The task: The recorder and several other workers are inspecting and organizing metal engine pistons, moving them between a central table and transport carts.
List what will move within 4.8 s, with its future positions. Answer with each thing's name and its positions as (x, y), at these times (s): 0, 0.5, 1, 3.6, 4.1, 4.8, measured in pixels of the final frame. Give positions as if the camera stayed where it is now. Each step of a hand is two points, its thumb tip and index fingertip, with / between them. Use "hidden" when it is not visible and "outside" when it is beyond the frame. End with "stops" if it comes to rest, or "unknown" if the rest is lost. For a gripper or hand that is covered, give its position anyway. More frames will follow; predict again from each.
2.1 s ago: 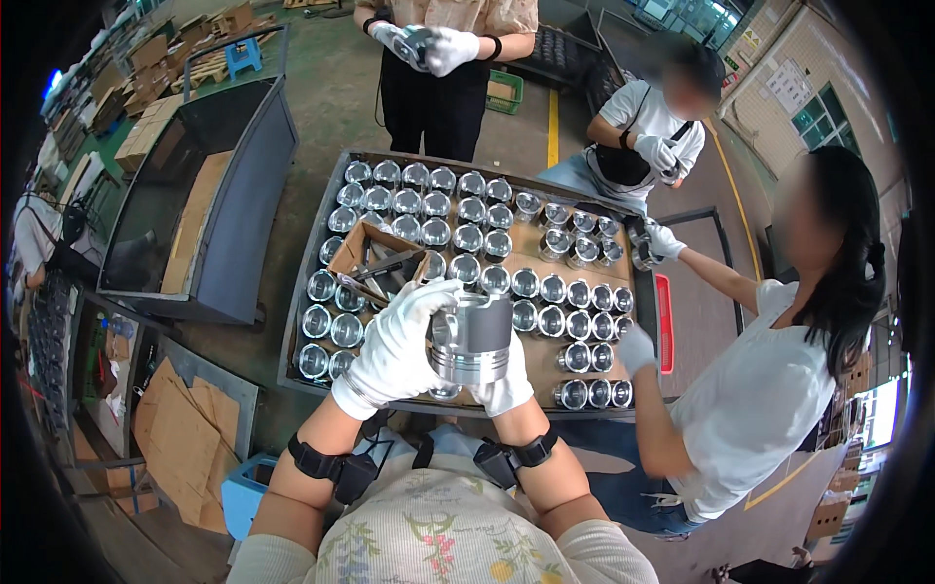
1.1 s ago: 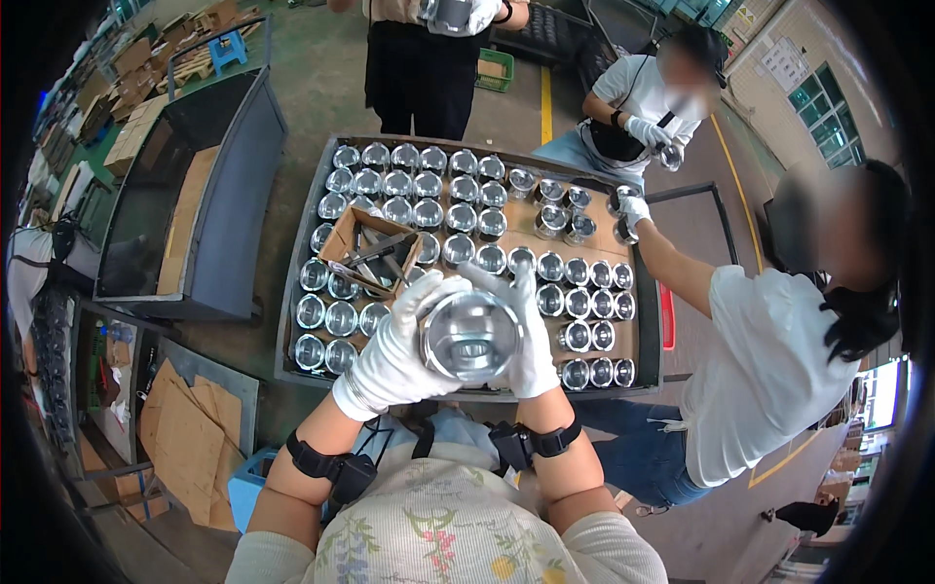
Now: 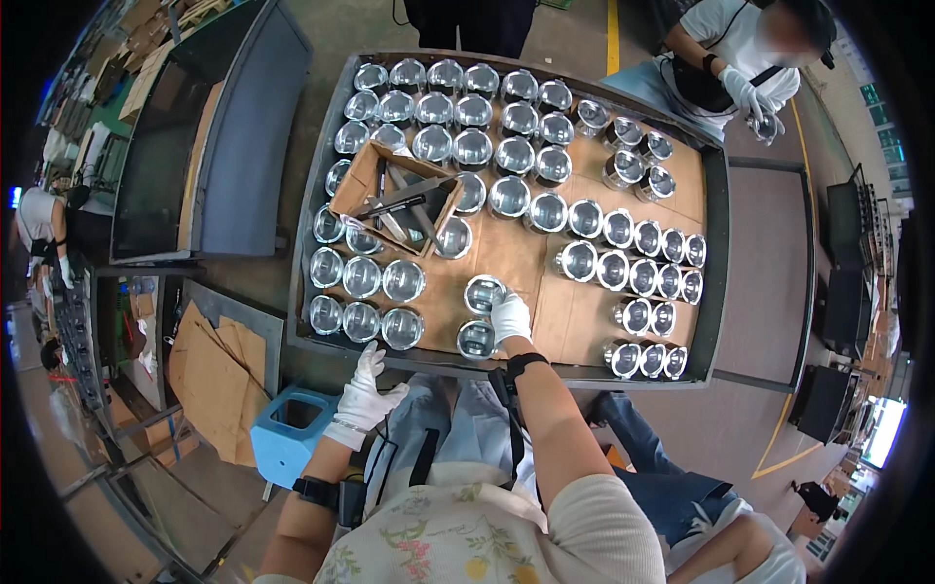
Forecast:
silver metal piston: (577, 261) (577, 261) (558, 284) (540, 427) (505, 475) (504, 482)
left hand: (404, 393)/(372, 342) (417, 383)/(396, 344) (438, 381)/(425, 351) (505, 408)/(525, 352) (490, 440)/(477, 382) (496, 447)/(487, 401)
right hand: (496, 295)/(501, 295) (523, 276)/(534, 287) (566, 267)/(572, 276) (598, 308)/(551, 314) (549, 365)/(534, 309) (576, 337)/(511, 338)

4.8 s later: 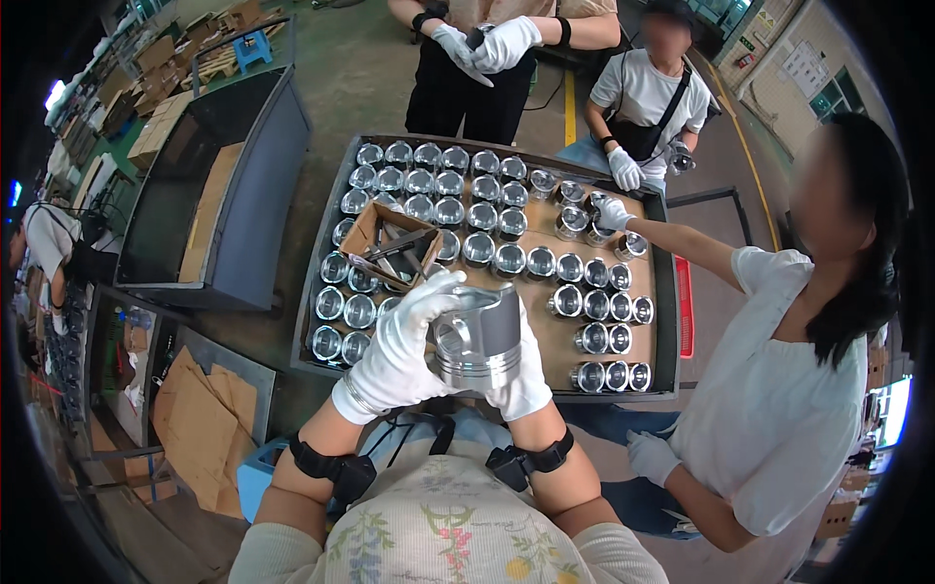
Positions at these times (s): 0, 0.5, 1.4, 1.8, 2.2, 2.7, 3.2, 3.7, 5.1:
silver metal piston: (476, 336) (478, 342) (497, 327) (515, 356) (494, 370) stops
silver metal piston: (567, 301) (567, 301) (567, 301) (567, 301) (567, 301) (567, 301) (570, 303) (529, 335) (524, 357)
left hand: (474, 375)/(462, 298) (481, 386)/(456, 273) (493, 369)/(481, 280) (436, 372)/(414, 315) (412, 386)/(392, 354) (424, 380)/(409, 350) (425, 390)/(413, 364) (448, 371)/(441, 352) (498, 389)/(522, 319)
right hand: (522, 294)/(478, 295) (550, 283)/(474, 273) (515, 325)/(513, 321) (524, 358)/(527, 360) (502, 375)/(506, 376) (501, 375)/(507, 381) (545, 298)/(551, 309) (545, 318)/(547, 327) (580, 288)/(542, 300)

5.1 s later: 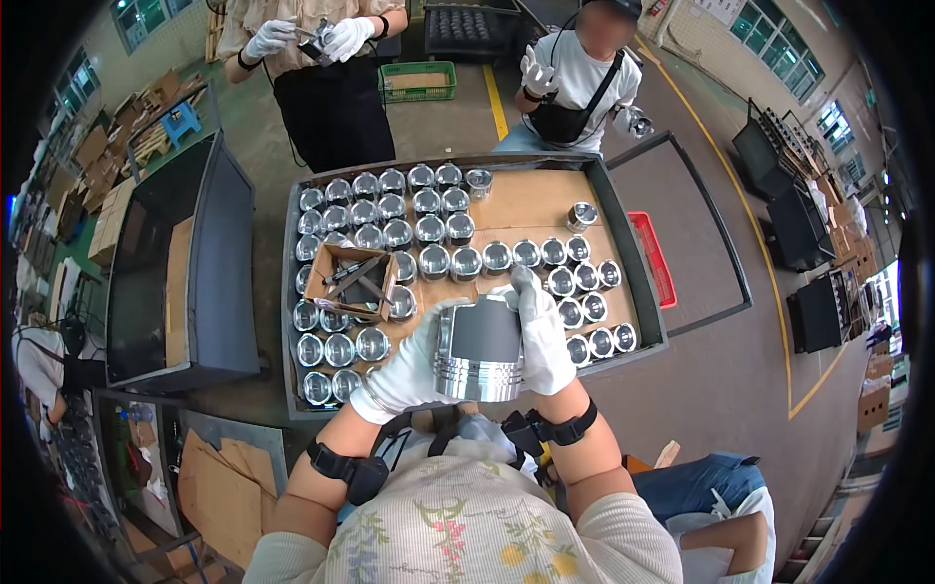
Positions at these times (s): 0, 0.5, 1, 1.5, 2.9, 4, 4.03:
silver metal piston: (479, 350) (455, 336) (470, 346) (470, 332) (485, 329) (477, 333) (477, 333)
left hand: (476, 387)/(477, 316) (471, 376)/(450, 294) (468, 381)/(449, 303) (479, 376)/(451, 297) (420, 400)/(383, 359) (434, 399)/(417, 374) (437, 398)/(421, 375)
right hand: (519, 273)/(489, 293) (499, 299)/(470, 285) (508, 299)/(464, 301) (521, 287)/(459, 283) (493, 332)/(496, 334) (560, 345)/(567, 357) (560, 348)/(568, 359)

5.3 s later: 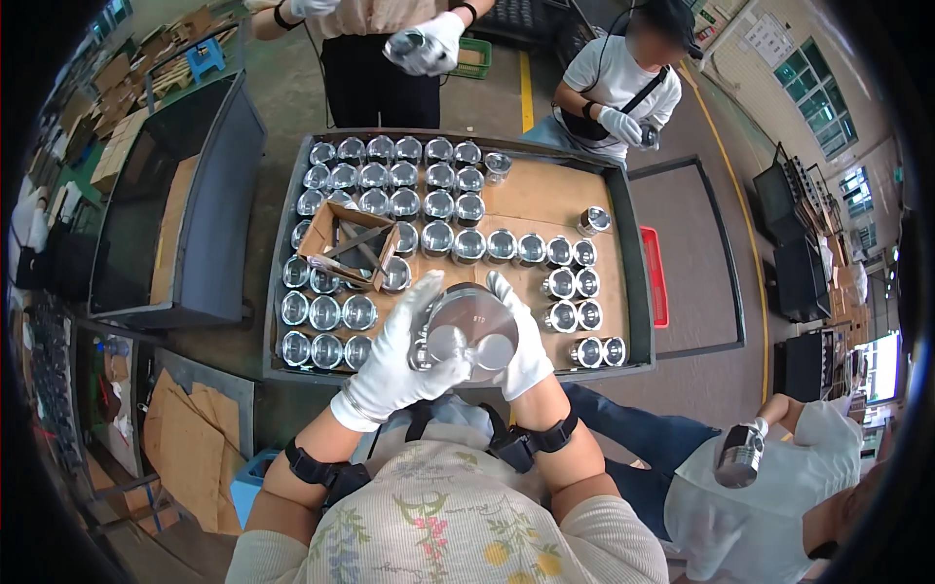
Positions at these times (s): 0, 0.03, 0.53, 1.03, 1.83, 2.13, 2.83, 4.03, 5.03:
silver metal piston: (467, 334) (469, 334) (456, 352) (455, 353) (438, 350) (437, 337) (446, 319) (479, 321) (469, 282)
left hand: (467, 366)/(435, 280) (465, 360)/(435, 277) (447, 323)/(448, 304) (399, 266)/(418, 287) (441, 412)/(412, 301) (452, 384)/(425, 276) (442, 362)/(442, 319) (473, 371)/(442, 271) (403, 383)/(387, 364)
right hand: (499, 278)/(469, 289) (496, 280)/(465, 291) (479, 296)/(445, 303) (474, 299)/(449, 307) (504, 274)/(449, 288) (488, 290)/(444, 269) (498, 283)/(439, 276) (491, 327)/(489, 329) (478, 285)/(487, 286)

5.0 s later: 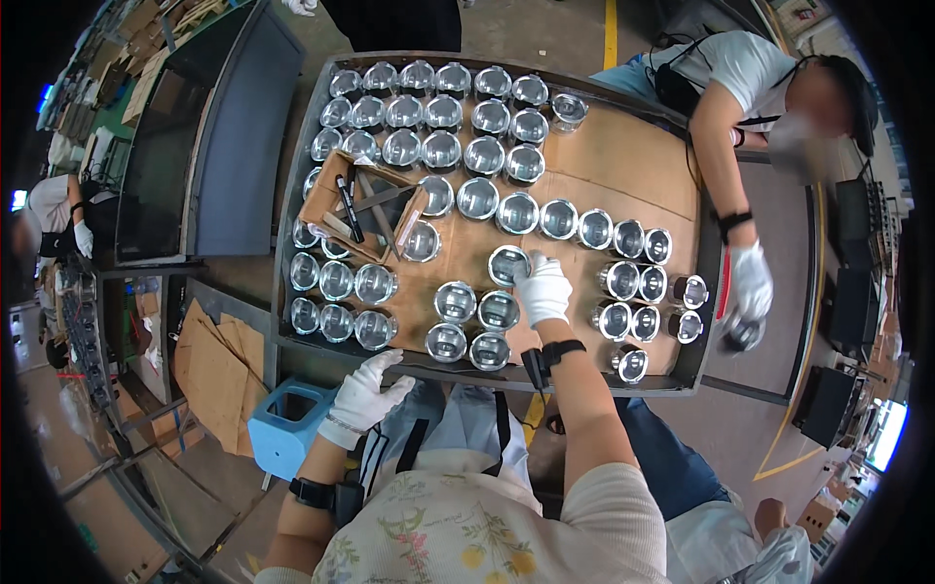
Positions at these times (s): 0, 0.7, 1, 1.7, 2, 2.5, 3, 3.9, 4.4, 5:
silver metal piston: (454, 302) (454, 302) (453, 300) (437, 258) (532, 351) outside outside outside outside (478, 581)
silver metal piston: (498, 311) (506, 310) (532, 378) (496, 522) (480, 561) outside (486, 578) (502, 560) stops
silver metal piston: (508, 266) (537, 266) (579, 341) (537, 523) (509, 571) outside outside (495, 569) stops
silver metal piston: (446, 343) (446, 343) (448, 344) (433, 305) (491, 385) outside outside outside outside (484, 572)
left hand: (408, 384)/(395, 354) (422, 368)/(412, 342) (443, 340)/(458, 324) (438, 281)/(456, 273) (496, 360)/(515, 358) (537, 573)/(537, 580) outside outside (477, 576)/(476, 573) (476, 563)/(479, 560)
right hand: (522, 262)/(533, 263) (514, 294)/(511, 285) (557, 374)/(555, 353) (504, 527)/(518, 518) (486, 561)/(499, 557) outside (481, 578)/(487, 578) (497, 557)/(501, 560) (466, 569)/(468, 574) (465, 565)/(466, 570)

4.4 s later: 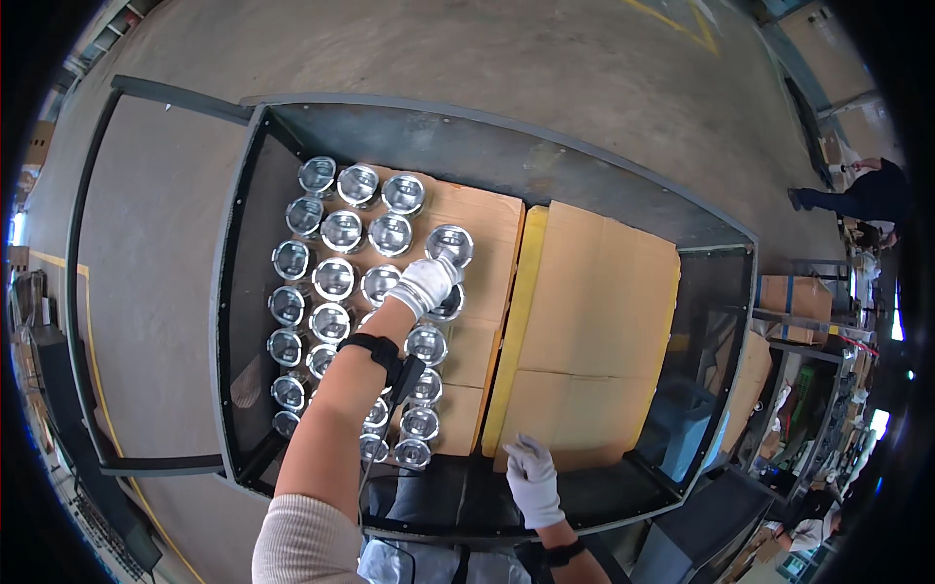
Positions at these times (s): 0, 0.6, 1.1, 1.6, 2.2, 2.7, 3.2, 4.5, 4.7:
left hand: (448, 280)/(449, 278) (447, 279)/(439, 267) (440, 299)/(445, 272) (495, 508)/(489, 492) outside outside outside outside outside
right hand: (513, 462)/(508, 449) (518, 483)/(514, 470) (531, 497)/(527, 490) (565, 538)/(557, 534) outside outside outside outside outside

